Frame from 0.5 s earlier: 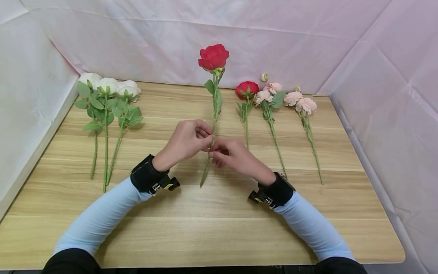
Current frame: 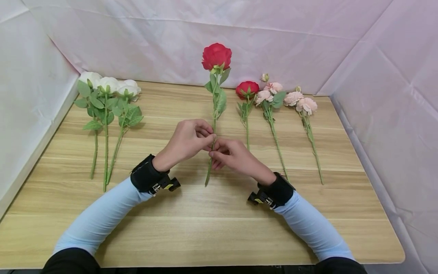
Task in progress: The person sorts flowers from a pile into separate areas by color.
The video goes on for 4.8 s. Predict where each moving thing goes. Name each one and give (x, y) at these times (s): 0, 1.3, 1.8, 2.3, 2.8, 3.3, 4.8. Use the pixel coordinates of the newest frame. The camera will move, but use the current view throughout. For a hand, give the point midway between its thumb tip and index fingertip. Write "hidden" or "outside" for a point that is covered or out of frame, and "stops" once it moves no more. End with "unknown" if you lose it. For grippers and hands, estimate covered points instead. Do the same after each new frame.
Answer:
red rose: (216, 107) (223, 115) (217, 120) (214, 117) stops
left hand: (214, 136) (209, 128) (208, 129) (208, 129) (207, 132) (199, 131) (123, 131)
right hand: (210, 156) (223, 144) (223, 147) (224, 146) (230, 138) stops

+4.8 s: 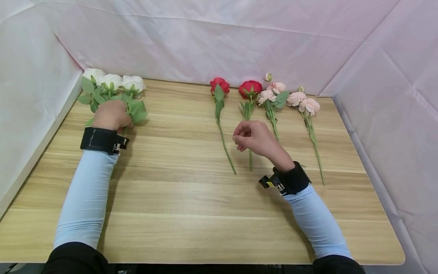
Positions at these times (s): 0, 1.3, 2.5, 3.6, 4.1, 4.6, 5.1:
white rose with short stem: (131, 113) (137, 81) (200, 107) (215, 113) (215, 114) (202, 107) (191, 109)
left hand: (126, 128) (132, 105) (198, 127) (218, 132) (218, 132) (194, 110) (183, 102)
right hand: (234, 139) (235, 139) (221, 140) (212, 150) (213, 150) (202, 137) (190, 132)

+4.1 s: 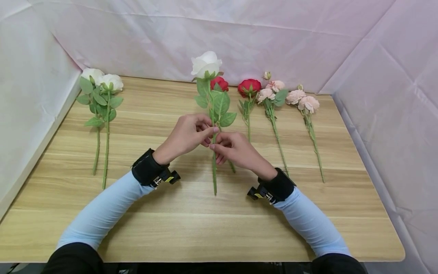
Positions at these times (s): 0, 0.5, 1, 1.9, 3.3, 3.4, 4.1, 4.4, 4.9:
white rose with short stem: (213, 113) (197, 107) (186, 109) stops
left hand: (217, 131) (192, 109) (182, 101) (184, 104) (198, 126) (198, 126) (157, 96) (121, 96) (105, 114)
right hand: (212, 149) (201, 136) (189, 131) (193, 132) (224, 125) stops

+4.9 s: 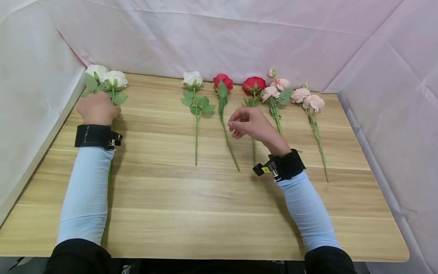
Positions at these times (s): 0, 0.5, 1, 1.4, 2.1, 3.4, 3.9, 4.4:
white rose with long stem: (113, 103) (114, 104) (113, 99) (108, 86) (134, 93) (209, 119) (210, 115) (213, 115)
left hand: (110, 111) (110, 111) (108, 105) (101, 97) (123, 101) (205, 120) (209, 116) (212, 117)
right hand: (229, 124) (229, 125) (227, 125) (228, 125) (228, 125) (206, 139) (207, 137) (209, 135)

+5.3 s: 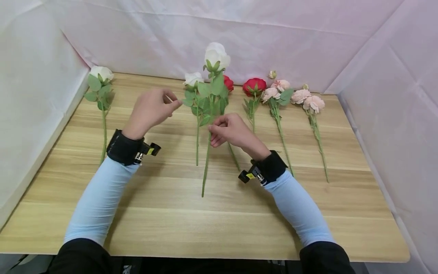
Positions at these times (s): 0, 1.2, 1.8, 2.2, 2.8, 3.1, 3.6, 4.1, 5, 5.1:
white rose with long stem: (211, 110) (170, 111) (164, 112) stops
left hand: (179, 102) (165, 95) (167, 96) (166, 95) (178, 104) (189, 113) (199, 122) (197, 120) (98, 108) (98, 112)
right hand: (207, 130) (168, 117) (162, 119) (161, 118) (184, 113) (199, 119) (218, 127) stops

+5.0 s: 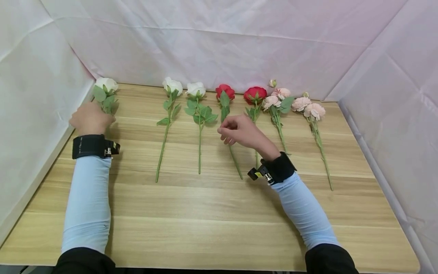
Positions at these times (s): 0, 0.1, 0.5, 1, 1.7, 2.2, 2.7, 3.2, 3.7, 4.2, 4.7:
white rose with curved stem: (107, 113) (107, 113) (108, 115) (108, 114) (110, 96) (119, 93) (152, 95) (190, 110) (209, 119) (210, 120) (214, 120)
left hand: (103, 117) (103, 120) (103, 122) (104, 123) (98, 110) (111, 104) (149, 104) (185, 119) (204, 127) (208, 127) (210, 127)
right hand: (218, 132) (218, 132) (218, 134) (217, 135) (218, 135) (218, 136) (216, 137) (209, 141) (201, 142) (205, 142) (206, 141)

